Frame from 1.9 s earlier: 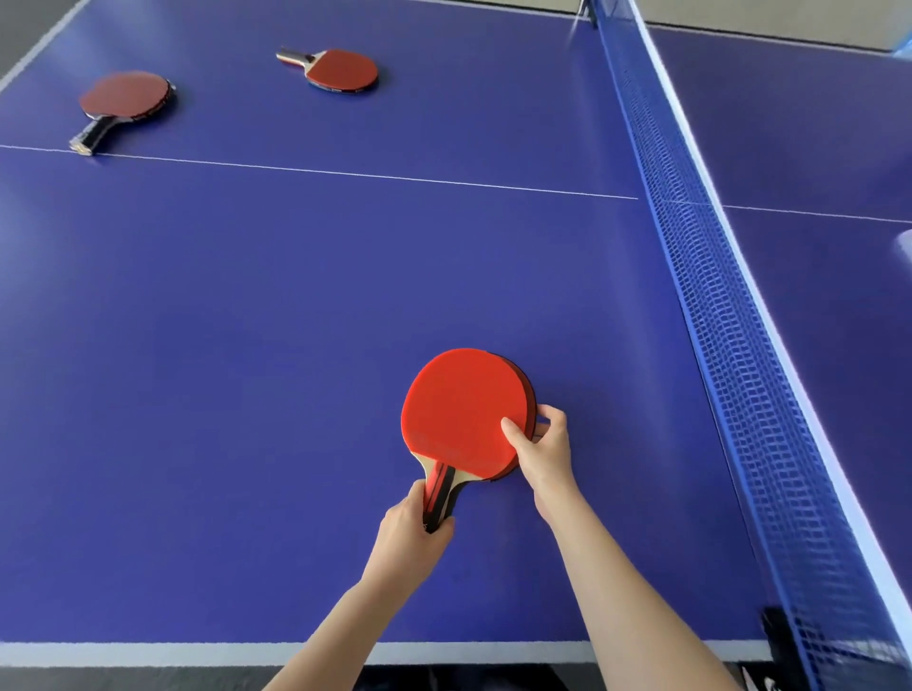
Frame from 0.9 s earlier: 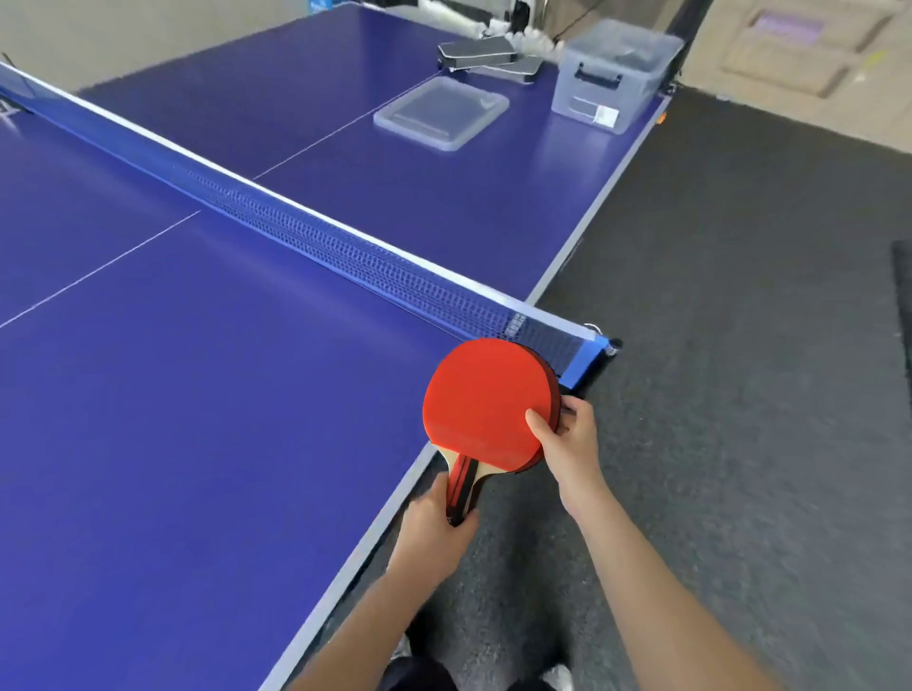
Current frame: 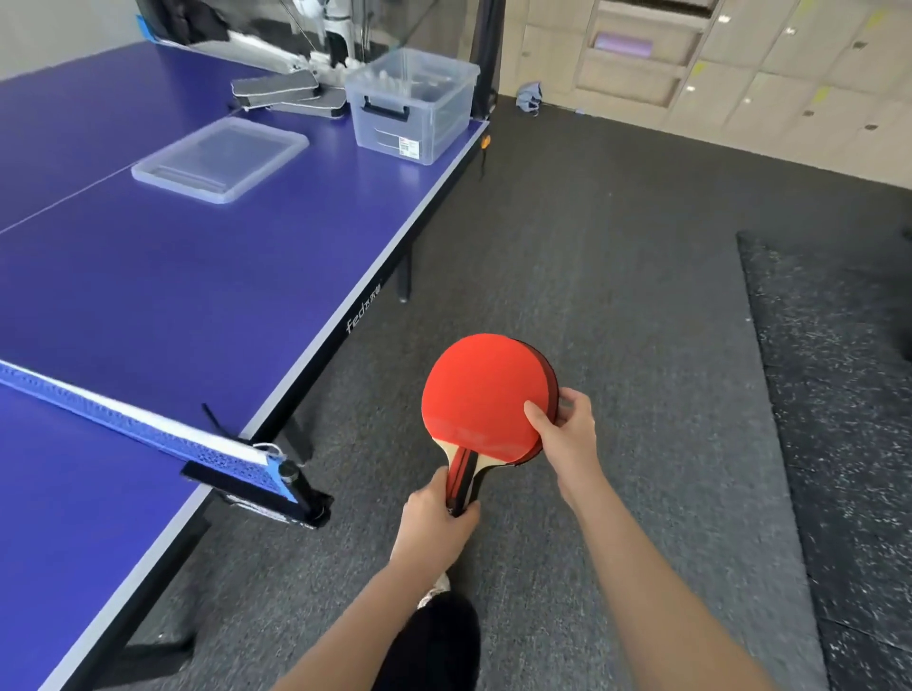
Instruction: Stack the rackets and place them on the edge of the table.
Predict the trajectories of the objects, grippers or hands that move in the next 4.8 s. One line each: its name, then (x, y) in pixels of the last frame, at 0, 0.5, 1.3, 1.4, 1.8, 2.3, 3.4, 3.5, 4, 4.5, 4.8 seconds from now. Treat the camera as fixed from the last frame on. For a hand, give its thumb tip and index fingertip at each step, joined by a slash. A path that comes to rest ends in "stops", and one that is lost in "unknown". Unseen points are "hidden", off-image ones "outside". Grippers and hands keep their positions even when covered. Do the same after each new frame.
stacked pair of red table tennis rackets: (486, 412) (425, 299) (200, 326) (180, 340) (159, 361) (165, 368) (157, 368) stops
left hand: (473, 494)/(462, 491) (432, 366)/(422, 364) (261, 351)/(257, 360) (240, 363)/(237, 370) (215, 380)/(211, 385) (217, 387)/(204, 394) (227, 266)/(182, 258) (243, 249)/(202, 241) (363, 147)/(333, 135) (414, 92)/(389, 80) (403, 76)/(380, 69)
right hand: (525, 394)/(551, 382) (454, 285)/(472, 276) (205, 288)/(212, 277) (182, 304)/(188, 292) (162, 328)/(171, 318) (171, 336)/(180, 327) (257, 233)/(248, 218) (278, 218)/(270, 201) (397, 147)/(391, 130) (453, 101)/(450, 86) (438, 80)/(434, 67)

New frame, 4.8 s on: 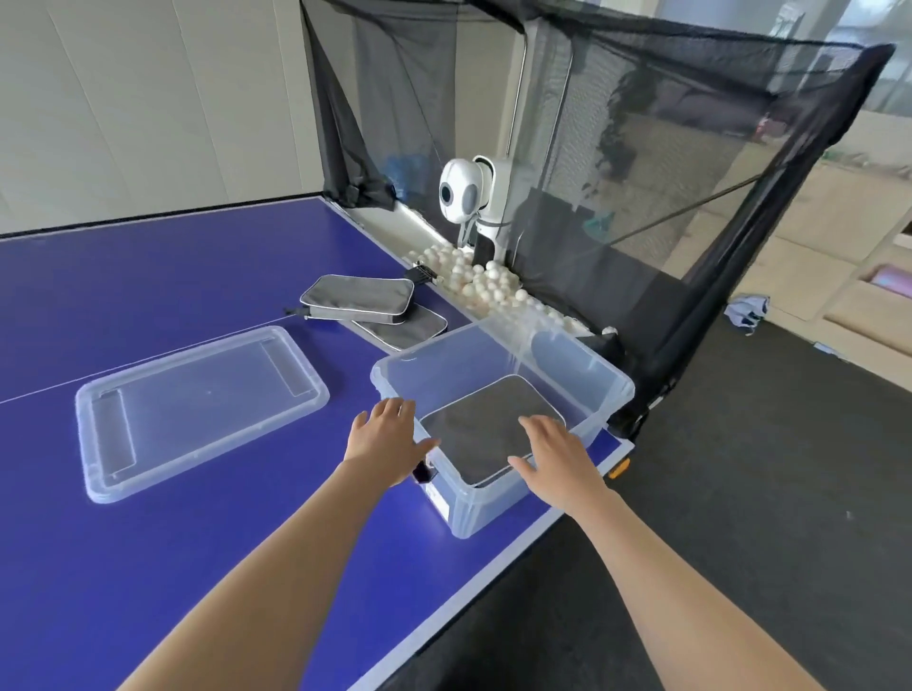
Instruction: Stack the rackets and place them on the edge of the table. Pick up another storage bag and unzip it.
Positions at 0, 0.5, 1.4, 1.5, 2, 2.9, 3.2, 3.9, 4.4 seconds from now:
gray zippered racket bag with white piping: (358, 296) (358, 296) (358, 296) (358, 296) (361, 305) (371, 285) (368, 268) (237, 341) outside
left hand: (436, 426)/(411, 392) (411, 350)/(381, 331) (375, 301)/(340, 316) (366, 303)/(334, 321) (348, 307)/(330, 332) (355, 282)/(336, 286) (353, 266)/(332, 266) (211, 371)/(177, 345) outside
right hand: (509, 445)/(521, 407) (489, 348)/(494, 322) (439, 280)/(440, 267) (428, 276)/(429, 265) (384, 282)/(388, 275) (400, 277)/(402, 269) (403, 267)/(405, 252) (316, 322)/(307, 302) outside

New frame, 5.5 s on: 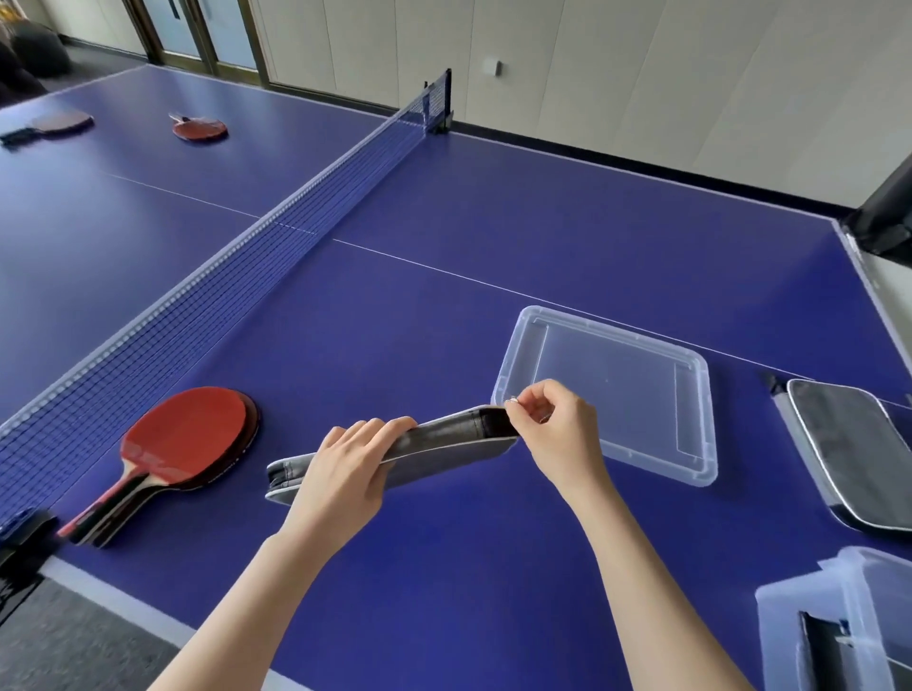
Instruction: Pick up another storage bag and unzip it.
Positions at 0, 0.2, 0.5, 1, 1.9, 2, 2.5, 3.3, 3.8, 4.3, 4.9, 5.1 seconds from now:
gray zippered racket bag with white piping: (399, 454) (391, 432) (372, 421) (327, 452) (394, 392) (399, 388) (433, 372) (403, 388) (438, 499) (466, 499) (447, 530) (446, 541)
left hand: (381, 463)/(410, 428) (381, 436)/(399, 407) (341, 406)/(342, 370) (300, 411)/(319, 389) (355, 380)/(350, 366) (360, 378)/(352, 364) (398, 374)/(374, 363) (373, 395)/(352, 381) (404, 467)/(407, 446) (498, 518)/(486, 472) (325, 468)/(333, 452) (331, 484)/(340, 470)
right hand: (512, 402)/(519, 412) (529, 393)/(534, 401) (522, 402)/(526, 408) (479, 395)/(475, 394) (491, 489)/(487, 493) (487, 500)/(486, 505) (425, 521)/(424, 521) (479, 501)/(482, 504) (493, 492)/(464, 498) (488, 514)/(470, 506) (594, 564)/(581, 554) (585, 578)/(577, 572)

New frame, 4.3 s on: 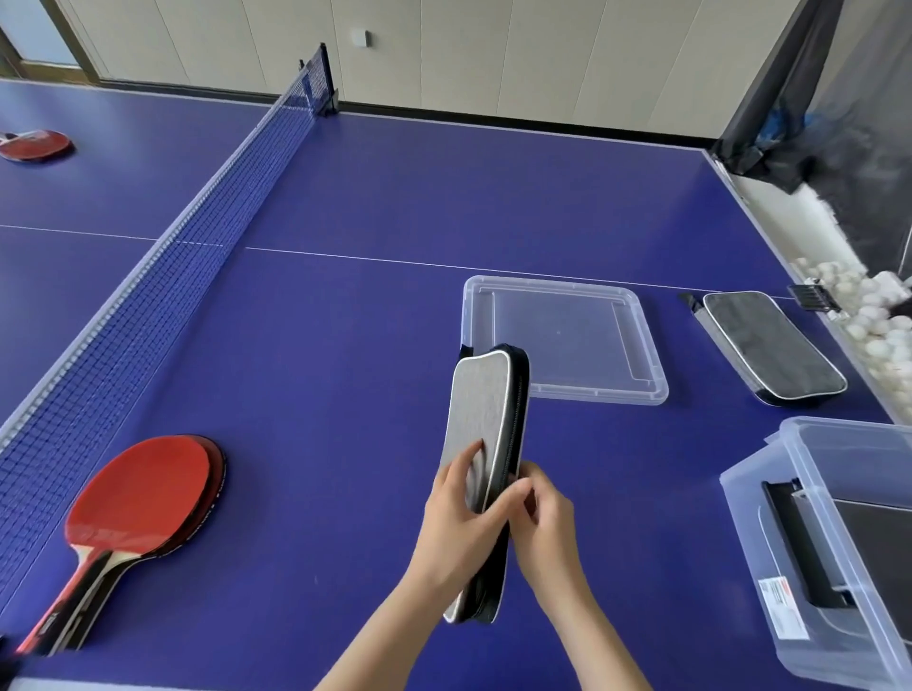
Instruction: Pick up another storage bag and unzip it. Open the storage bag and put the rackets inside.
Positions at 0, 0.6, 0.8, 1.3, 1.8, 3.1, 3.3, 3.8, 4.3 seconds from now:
stacked pair of red table tennis rackets: (135, 510) (135, 510) (135, 510) (135, 510) (135, 510) (155, 510) (164, 501) (292, 481) (503, 497)
gray zippered racket bag with white piping: (484, 470) (461, 507) (460, 518) (456, 520) (448, 519) stops
left hand: (519, 479)/(492, 441) (321, 484)/(326, 465) (328, 499)/(333, 482) (329, 502)/(327, 487) (272, 520)/(249, 505) (139, 494)/(114, 487) (146, 484)/(121, 477) (283, 463)/(260, 462) (490, 490)/(458, 486)
right hand: (503, 479)/(488, 477) (596, 496)/(583, 491) (589, 511)/(580, 508) (584, 515)/(581, 511) (523, 488)/(531, 474) (169, 506)/(227, 481) (180, 496)/(236, 470) (320, 481)/(368, 454) (534, 491)/(562, 463)

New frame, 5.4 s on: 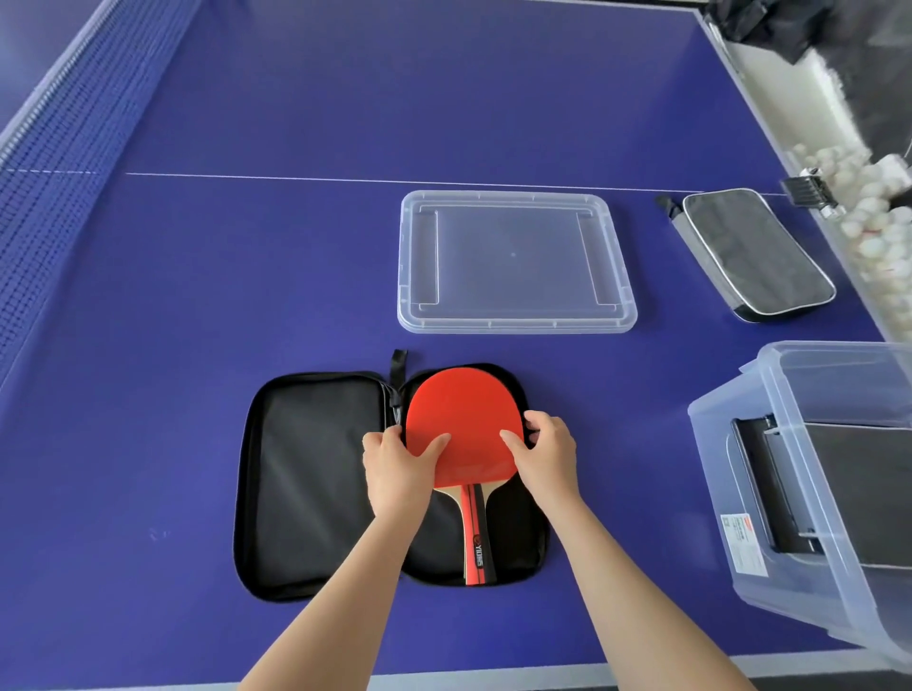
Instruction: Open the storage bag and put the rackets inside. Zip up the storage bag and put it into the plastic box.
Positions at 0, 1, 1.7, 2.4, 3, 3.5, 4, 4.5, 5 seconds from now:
gray zippered racket bag with white piping: (388, 482) (384, 486) (475, 469) (487, 471) (494, 470) (492, 471) (419, 412) (393, 363) (381, 353)
left hand: (436, 429)/(395, 428) (298, 530)/(282, 478) (428, 482)/(408, 457) (450, 461)/(409, 460) (468, 463)/(441, 461) (465, 464)/(441, 457) (400, 420)/(374, 427) (387, 378)/(360, 396) (368, 363)/(342, 381)
right hand: (507, 429)/(527, 411) (464, 469)/(464, 450) (528, 456)/(531, 450) (550, 464)/(555, 459) (555, 465)/(565, 441) (551, 466)/(559, 459) (517, 506)/(537, 505) (423, 494)/(445, 497) (441, 504)/(447, 509)

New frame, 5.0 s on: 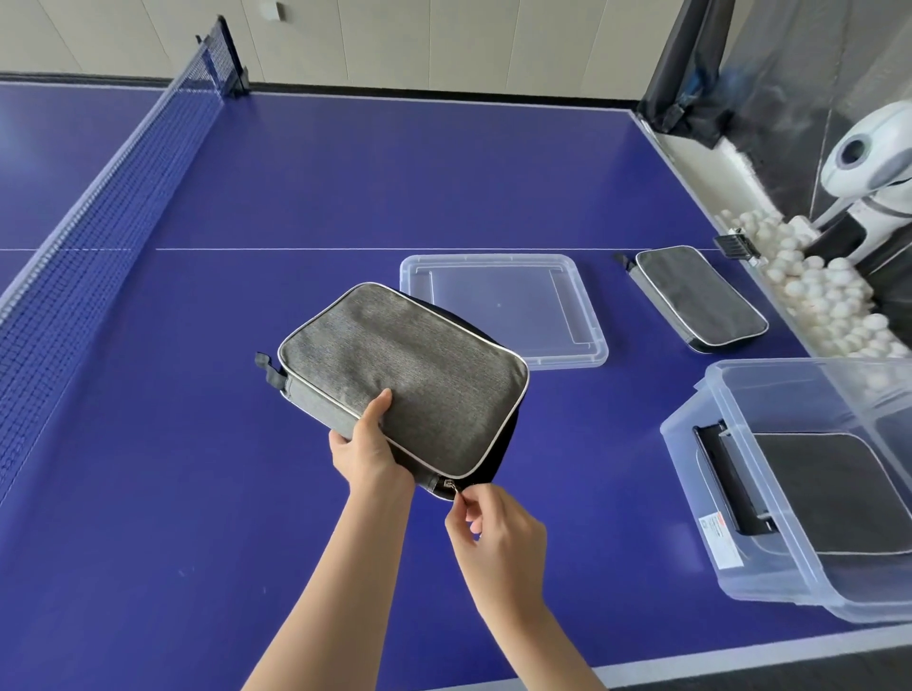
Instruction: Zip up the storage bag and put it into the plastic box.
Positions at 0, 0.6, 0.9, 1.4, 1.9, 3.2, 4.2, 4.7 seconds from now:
gray zippered racket bag with white piping: (402, 382) (401, 370) (398, 367) (403, 366) (426, 400) (416, 458) (417, 438) (419, 446)
left hand: (390, 391)/(367, 408) (382, 380)/(355, 382) (371, 380)/(349, 371) (366, 386)/(350, 358) (383, 418)/(371, 377) (406, 470)/(394, 429) (389, 438)/(382, 397) (378, 440)/(381, 404)
right hand: (457, 508)/(464, 509) (512, 441)/(526, 451) (540, 396)/(548, 401) (521, 353)/(528, 355) (522, 354)/(526, 354) (503, 332)/(498, 332) (489, 367)/(520, 340) (467, 443)/(485, 407)

